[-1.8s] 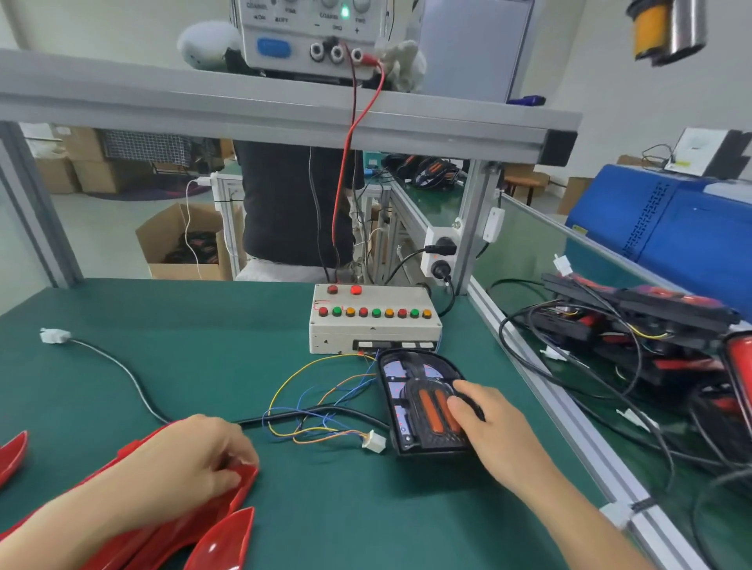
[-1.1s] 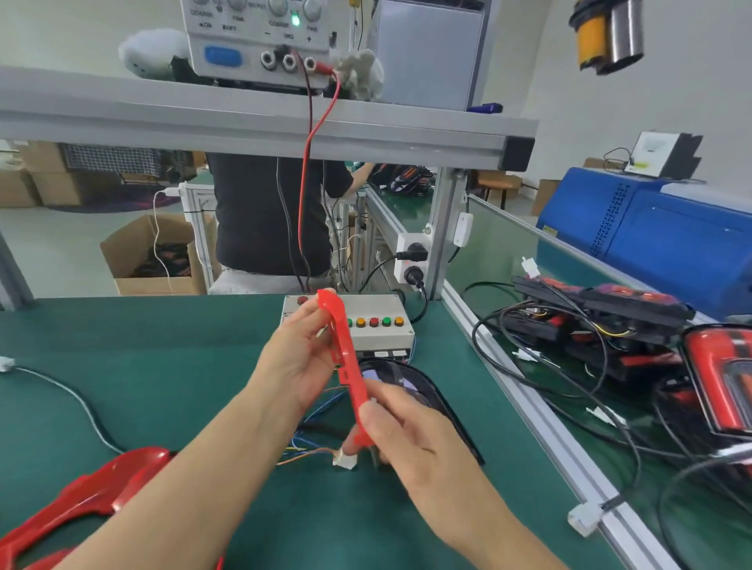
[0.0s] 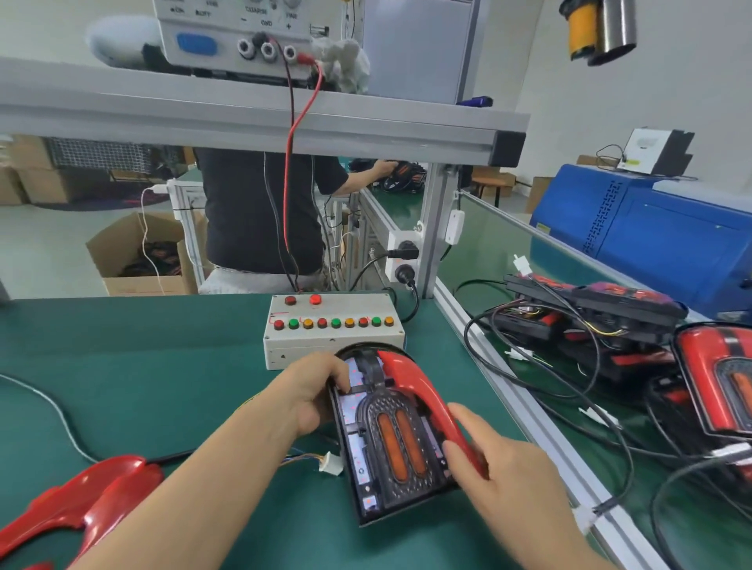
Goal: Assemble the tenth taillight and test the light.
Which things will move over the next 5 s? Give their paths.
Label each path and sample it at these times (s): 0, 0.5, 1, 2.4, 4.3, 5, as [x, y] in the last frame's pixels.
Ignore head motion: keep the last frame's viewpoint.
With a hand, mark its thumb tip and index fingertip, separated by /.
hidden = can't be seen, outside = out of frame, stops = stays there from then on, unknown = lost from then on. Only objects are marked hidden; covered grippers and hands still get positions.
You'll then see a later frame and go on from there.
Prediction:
black taillight housing with cable: [394, 435] [381, 446] [386, 447] [377, 453] [333, 449] [373, 428]
curved red lens strip: [429, 400] [416, 402] [415, 407] [408, 413] [374, 412] [402, 402]
left hand: [337, 400]/[356, 391] [383, 341]/[377, 360] [383, 351]/[375, 365] [373, 355]/[369, 363] outside outside
right hand: [435, 446]/[426, 409] [419, 464]/[419, 418] [411, 449]/[407, 420] [409, 456]/[396, 440] [292, 309]/[327, 324] [397, 417]/[388, 432]

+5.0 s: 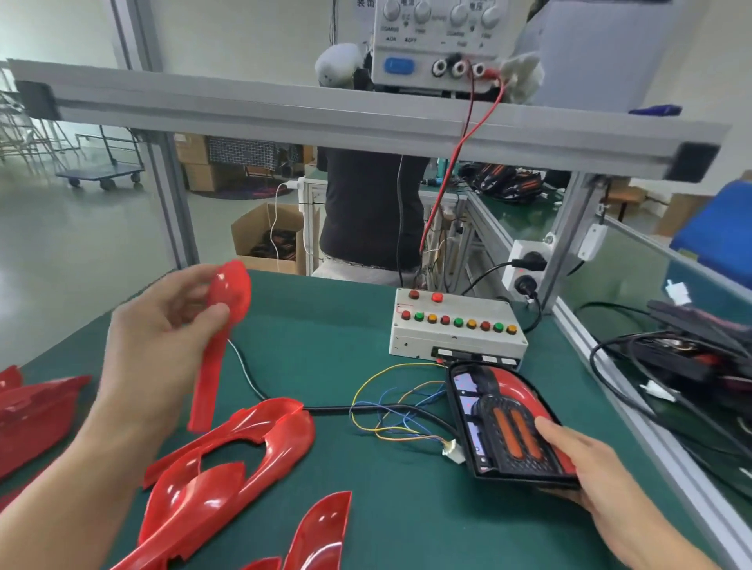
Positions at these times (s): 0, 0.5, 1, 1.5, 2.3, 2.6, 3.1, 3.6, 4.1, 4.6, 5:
black taillight housing with cable: [509, 425] [520, 428] [560, 421] [560, 421] [552, 439] [548, 435] [577, 424] [604, 427] [603, 425] [604, 427] [598, 427]
curved red lens strip: [535, 409] [543, 411] [560, 410] [560, 410] [556, 399] [574, 409] [575, 402] [589, 406] stops
curved red lens strip: [219, 341] [444, 380] [487, 395] [587, 382] [576, 394] [526, 407] [493, 414] [494, 418] [494, 416] [493, 418] [496, 422]
left hand: [227, 307]/[231, 263] [424, 345]/[430, 337] [465, 362]/[466, 347] [464, 349]/[472, 353] [488, 380]/[499, 367] [463, 333]/[494, 357] [477, 334]/[493, 357] [510, 365]/[498, 336] [490, 353]/[493, 342] [488, 345]/[492, 347] [475, 335]/[495, 351]
right hand: [526, 424]/[510, 436] [541, 421]/[531, 435] [487, 456]/[483, 398] [589, 416]/[573, 389] [589, 438]/[574, 393] [547, 464]/[540, 418] [512, 459]/[511, 431] [505, 478]/[507, 436] [500, 486]/[510, 430] [509, 483]/[511, 436] [515, 490]/[520, 431]

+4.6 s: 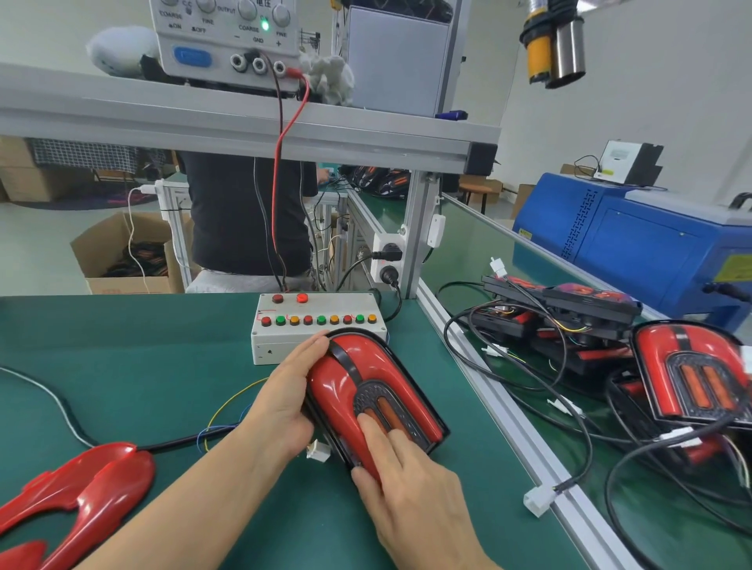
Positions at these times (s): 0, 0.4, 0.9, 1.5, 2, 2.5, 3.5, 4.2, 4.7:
black taillight housing with cable: [376, 402] [365, 404] [375, 405] [358, 394] [352, 416] [343, 427] [335, 433] [332, 422] [334, 422]
curved red lens strip: [404, 384] [401, 383] [409, 385] [389, 353] [393, 374] [382, 382] stops
curved red lens strip: [342, 409] [343, 413] [346, 407] [335, 403] [337, 423] [328, 429] [319, 435] stops
left hand: [334, 339]/[342, 340] [320, 331]/[344, 344] [337, 336]/[361, 348] [323, 350]/[325, 332] [315, 355]/[334, 348] [305, 355]/[323, 350] [293, 355]/[317, 355] [303, 361]/[316, 350] [300, 362]/[317, 350]
right hand: [353, 468]/[360, 422] [358, 474]/[363, 416] [350, 500]/[357, 427] [383, 460]/[388, 432] [356, 508]/[353, 458] [355, 500]/[345, 459] [322, 526]/[328, 475] [329, 529]/[330, 468] [325, 529]/[329, 468]

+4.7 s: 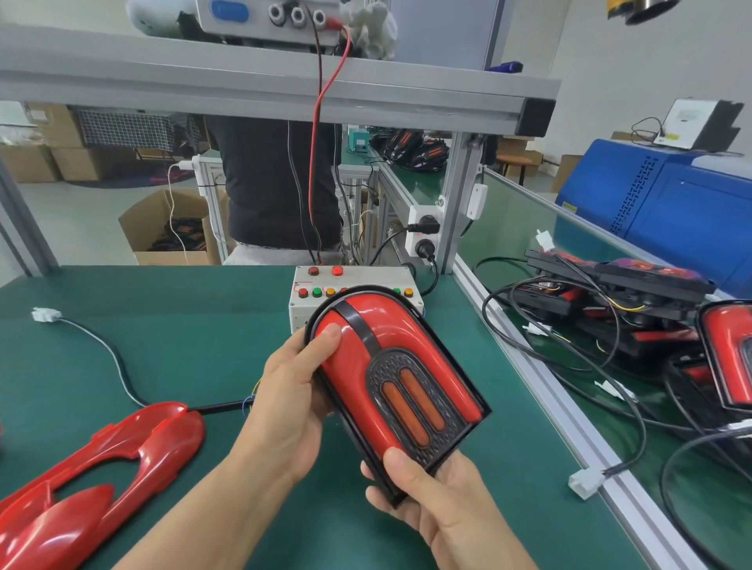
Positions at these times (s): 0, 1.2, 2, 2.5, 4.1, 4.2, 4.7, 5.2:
black taillight housing with cable: [397, 390] [407, 417] [510, 348] [534, 320] [475, 383] [475, 383] [475, 381] [447, 374]
curved red lens strip: [429, 353] [454, 404] [537, 349] [565, 318] [505, 378] [504, 378] [505, 379] [503, 370]
curved red lens strip: [358, 400] [363, 402] [480, 308] [506, 290] [443, 369] [443, 368] [447, 367] [357, 406]
left hand: [342, 331]/[357, 321] [391, 332]/[409, 324] [341, 456]/[381, 400] [314, 492]/[343, 385] [180, 386]/[202, 369] [186, 382]/[202, 370] unknown
right hand: [370, 496]/[370, 437] [473, 388]/[405, 391] [594, 336]/[506, 305] [631, 294]/[548, 268] [501, 354]/[481, 350] [501, 354]/[481, 350] [499, 346]/[521, 321] [361, 405]/[363, 354]

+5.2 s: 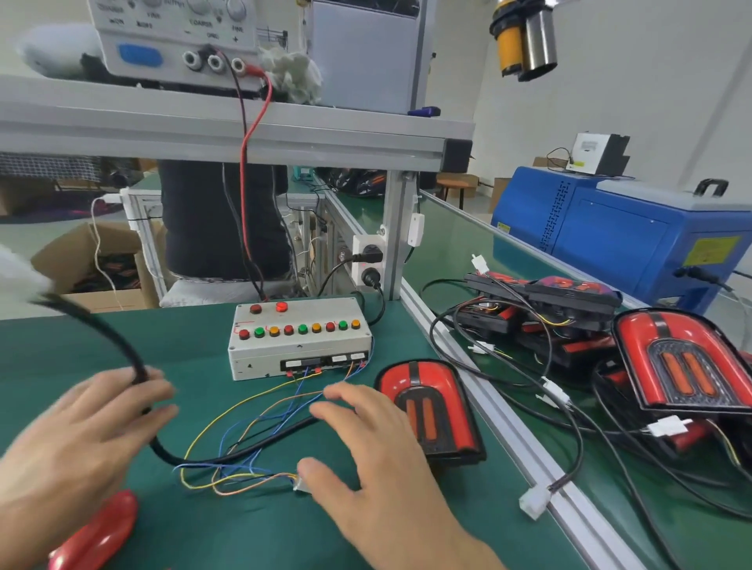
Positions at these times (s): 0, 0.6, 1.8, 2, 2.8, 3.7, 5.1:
white test connector with colored wires: [301, 483] [301, 483] [301, 483] [301, 483] [248, 393] [262, 410] [278, 424]
left hand: [171, 447]/[174, 399] [218, 450]/[266, 418] [55, 500]/[80, 475] [155, 473]/[185, 449] [232, 400]/[247, 412] [256, 412]/[257, 427] [280, 426]/[298, 422]
right hand: [300, 460]/[304, 401] [313, 407]/[298, 359] [279, 470]/[267, 478] [335, 384]/[319, 366] [323, 420]/[314, 433] [277, 419]/[292, 459] [280, 419]/[317, 450]

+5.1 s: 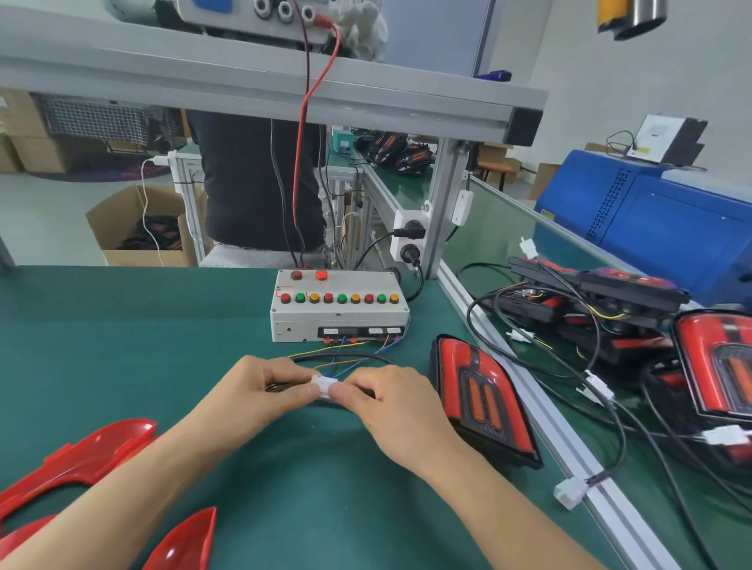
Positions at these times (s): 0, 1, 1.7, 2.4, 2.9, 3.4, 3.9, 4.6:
black taillight housing with cable: [484, 400] [484, 400] [479, 398] [468, 384] [458, 382] [448, 386] stops
curved red lens strip: [510, 400] [510, 400] [507, 389] [504, 376] [490, 373] [481, 378] stops
curved red lens strip: [451, 378] hidden [450, 378] [432, 373] [420, 373] [410, 380] [419, 371] [417, 375]
white test connector with colored wires: [321, 384] [322, 404] [320, 468] [317, 469] stops
left hand: [323, 387]/[340, 385] [326, 415]/[332, 408] [337, 480]/[349, 442] [335, 481]/[350, 461] [318, 363]/[335, 364] [277, 323]/[282, 278] [276, 318]/[284, 290] [272, 318]/[284, 296]
right hand: [324, 379]/[357, 413] [393, 357]/[396, 331] [496, 388]/[511, 386] [486, 379]/[473, 374] [497, 365]/[460, 360] [483, 366]/[445, 366] [491, 367]/[453, 366] [492, 369]/[454, 368]

